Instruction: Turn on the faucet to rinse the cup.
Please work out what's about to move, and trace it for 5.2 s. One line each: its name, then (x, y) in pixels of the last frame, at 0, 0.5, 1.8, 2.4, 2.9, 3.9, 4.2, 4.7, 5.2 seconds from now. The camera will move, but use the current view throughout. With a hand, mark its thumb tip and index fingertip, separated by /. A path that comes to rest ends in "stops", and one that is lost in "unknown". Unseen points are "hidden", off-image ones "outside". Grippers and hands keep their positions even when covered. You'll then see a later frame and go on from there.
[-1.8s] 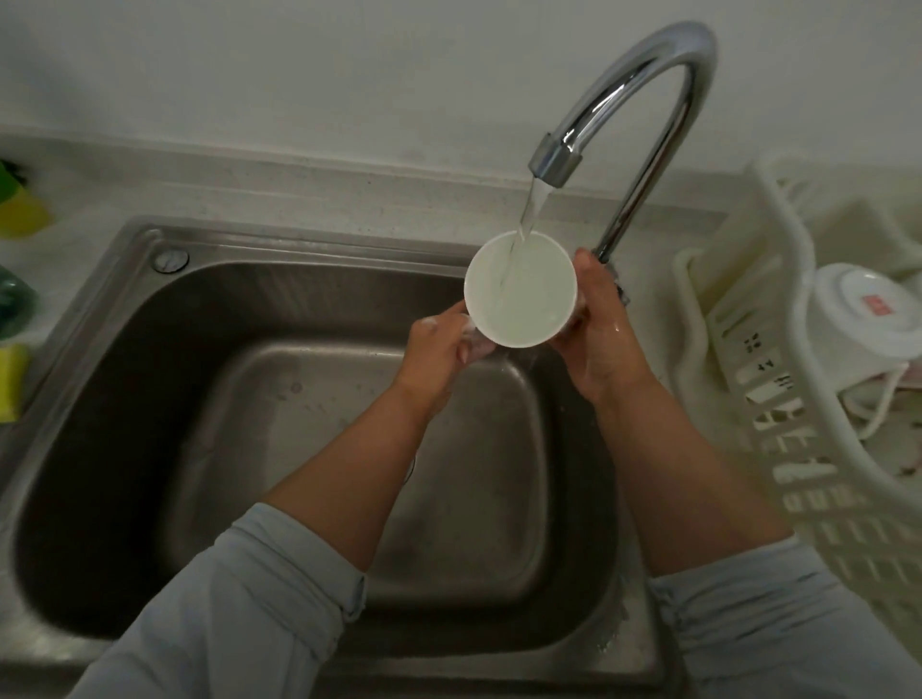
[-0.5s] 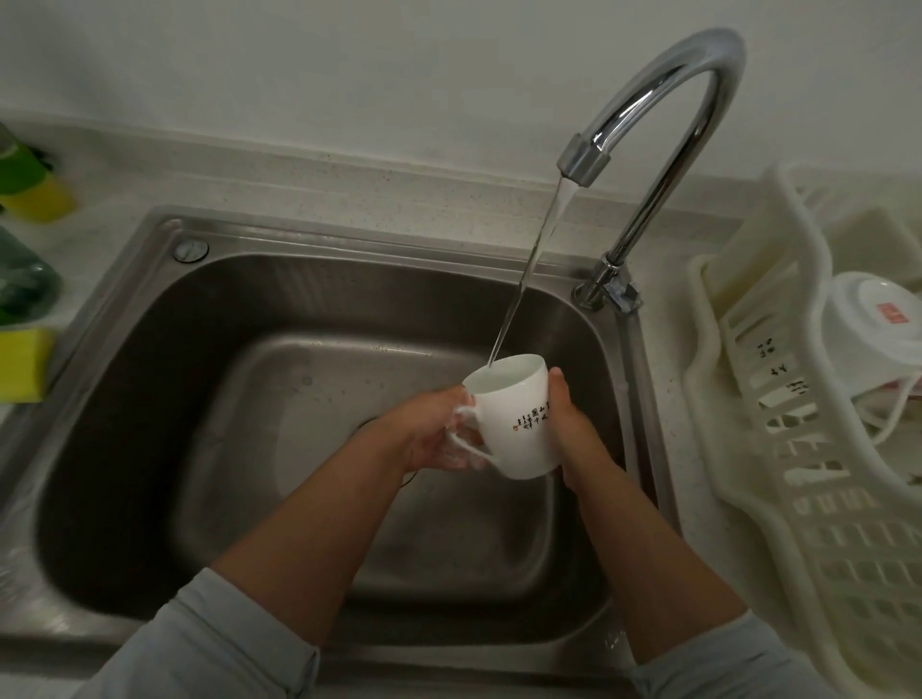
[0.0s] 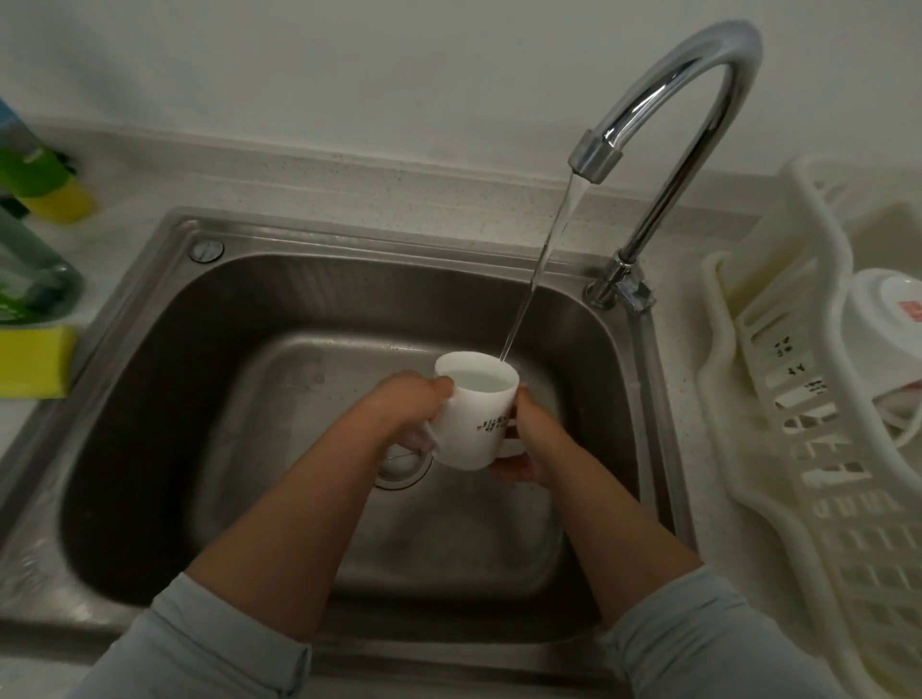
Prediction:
white floral mug: (473, 409) (456, 351) (506, 322) (501, 363) (466, 383) (550, 381) (546, 359) (552, 329) (546, 304)
left hand: (448, 386)/(439, 406) (437, 353)/(415, 358) (471, 380)/(453, 368) (467, 378)/(463, 375) (449, 346)/(441, 362) (493, 364)/(511, 374) (499, 360)/(508, 372) (495, 322)/(490, 337) (486, 294)/(484, 310)
right hand: (510, 384)/(489, 413) (484, 362)/(460, 363) (550, 309)/(498, 317) (527, 321)/(495, 334) (507, 351)/(469, 362) (568, 320)/(552, 368) (560, 313)/(560, 326) (580, 291)/(569, 287) (575, 283)/(566, 255)

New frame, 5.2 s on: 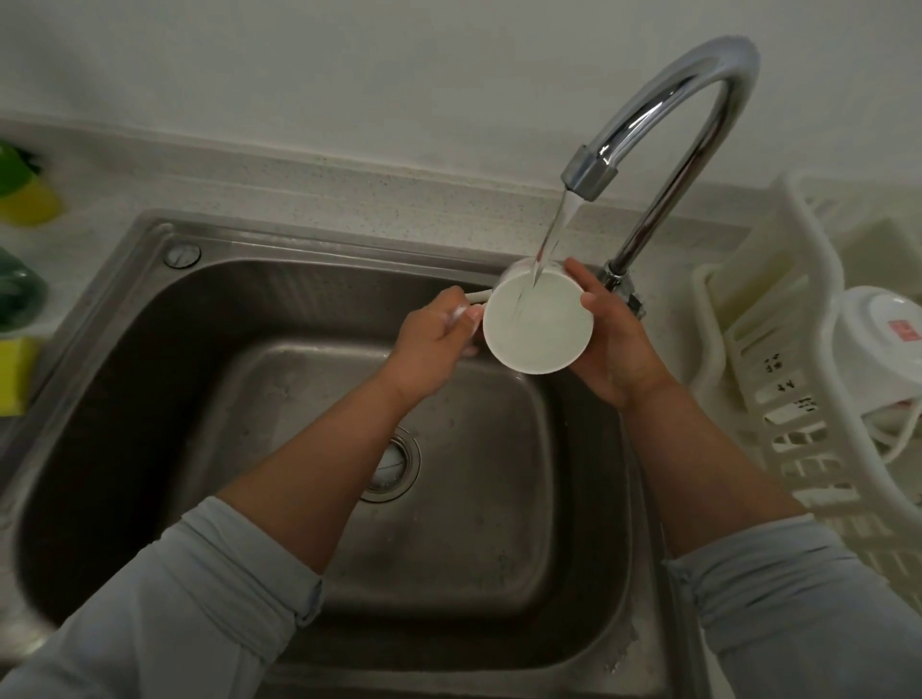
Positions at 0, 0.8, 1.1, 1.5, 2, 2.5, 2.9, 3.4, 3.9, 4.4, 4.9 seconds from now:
white floral mug: (536, 317) (500, 309) (485, 314) (454, 345) (469, 408) (522, 428) (533, 373) (534, 323) (468, 336) (476, 412) (507, 402)
left hand: (474, 306)/(472, 323) (460, 277)/(446, 268) (458, 266)/(444, 246) (451, 281)/(422, 293) (442, 365)/(429, 360) (474, 413)/(489, 421) (487, 348)/(488, 364) (481, 299)/(464, 317) (456, 272)/(425, 286) (450, 361)/(429, 364) (466, 399)/(482, 407)
right hand: (565, 298)/(556, 266) (517, 283)/(492, 285) (498, 293)/(469, 289) (480, 328)/(448, 337) (497, 366)/(469, 411) (542, 364)/(534, 420) (555, 327)/(545, 354) (564, 286)/(534, 286) (490, 307)/(458, 314) (511, 369)/(465, 431) (504, 375)/(509, 367)

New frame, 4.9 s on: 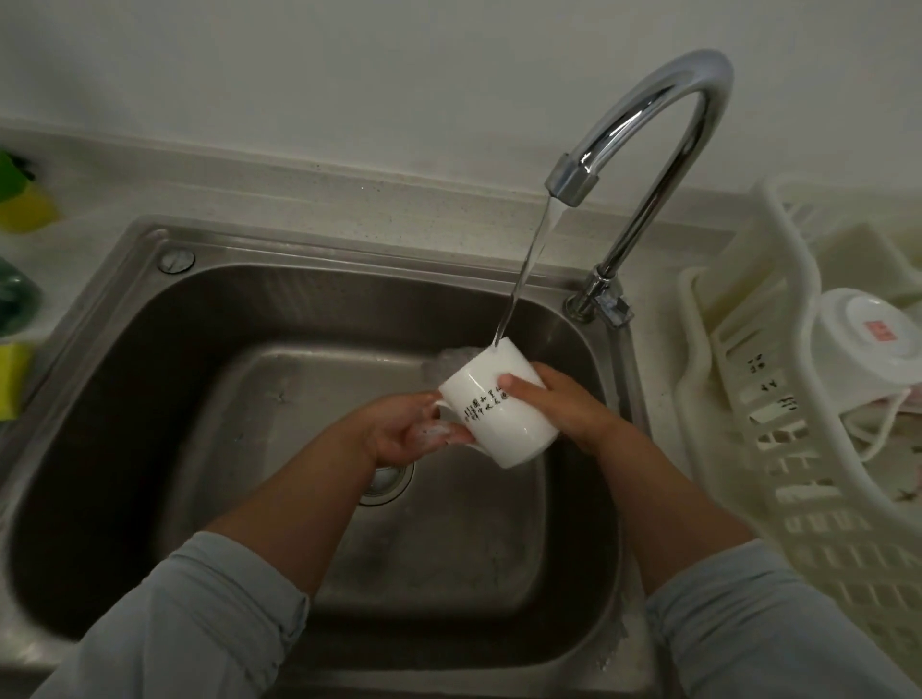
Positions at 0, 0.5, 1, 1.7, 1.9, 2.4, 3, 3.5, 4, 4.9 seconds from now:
white floral mug: (498, 404) (472, 371) (444, 363) (500, 400) (512, 398) (518, 402) (521, 400) (507, 400) (508, 375) (512, 367)
left hand: (458, 401)/(475, 409) (412, 336)/(417, 349) (397, 315)/(413, 330) (471, 321)/(474, 330) (504, 318)/(507, 335) (499, 343)/(501, 336) (531, 349)/(526, 345) (509, 324)/(523, 339) (521, 348)/(498, 310) (525, 334)/(531, 295)
right hand: (495, 377)/(501, 370) (494, 331)/(462, 365) (452, 310)/(469, 326) (496, 338)/(514, 352) (515, 325)/(534, 354) (523, 340)/(519, 353) (531, 335)/(529, 348) (517, 342)/(507, 351) (504, 347)/(487, 362) (515, 337)/(495, 352)

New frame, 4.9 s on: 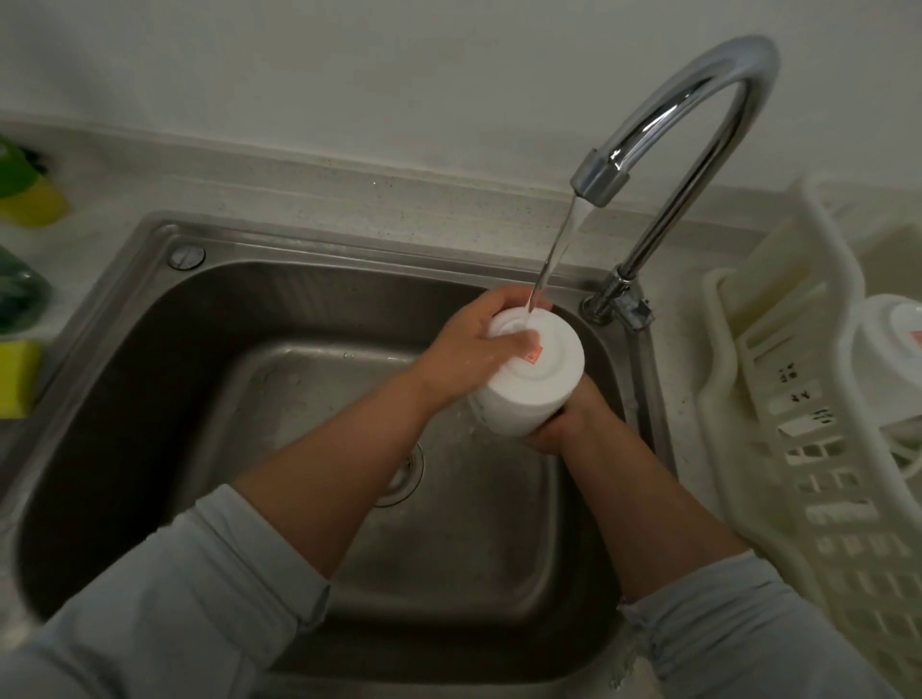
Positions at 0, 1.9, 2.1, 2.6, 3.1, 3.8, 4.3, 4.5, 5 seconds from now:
white floral mug: (526, 372) (510, 367) (494, 362) (506, 356) (486, 334) (510, 366) (565, 371) (554, 375) (503, 321)
left hand: (541, 339)/(548, 298) (481, 281)/(474, 330) (449, 289)/(447, 344) (468, 310)/(489, 343) (466, 304)/(494, 330) (484, 329)/(493, 369) (558, 329)/(536, 325) (582, 348)/(563, 331) (515, 306)/(493, 292)
right hand: (529, 340)/(509, 355) (516, 326)/(480, 333) (540, 294)/(490, 314) (547, 279)/(529, 314) (477, 322)/(511, 266) (550, 283)/(490, 314) (600, 366)/(549, 342) (571, 366)/(544, 344) (521, 292)/(505, 291)

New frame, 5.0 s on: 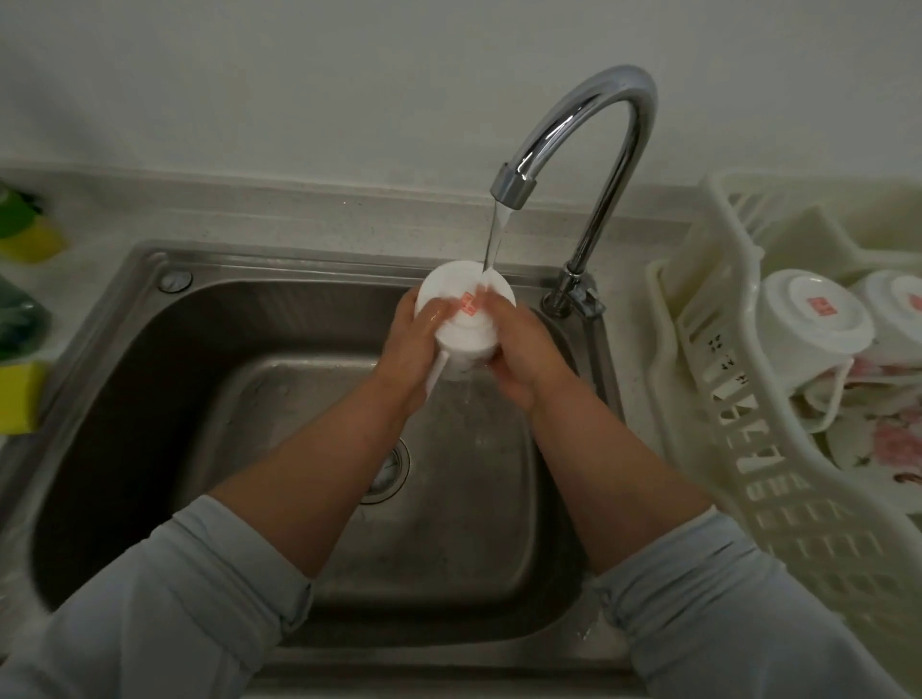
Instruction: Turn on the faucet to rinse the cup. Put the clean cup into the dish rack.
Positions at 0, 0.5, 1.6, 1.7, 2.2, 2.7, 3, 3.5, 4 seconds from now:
white floral mug: (464, 317) (462, 326) (429, 419) (423, 426) (400, 451) (478, 435) (912, 388) outside (905, 515)
left hand: (469, 302)/(456, 293) (424, 294)/(471, 311) (436, 386)/(411, 378) (425, 399)/(395, 377) (420, 415)/(370, 364) (523, 390)/(467, 329) outside/(908, 314) outside (827, 438)/(821, 439)
right hand: (476, 289)/(465, 290) (570, 298)/(574, 289) (450, 446)/(445, 357) (431, 481)/(424, 368) (389, 499)/(413, 385) (463, 491)/(530, 347) (909, 436)/outside outside (874, 491)/outside

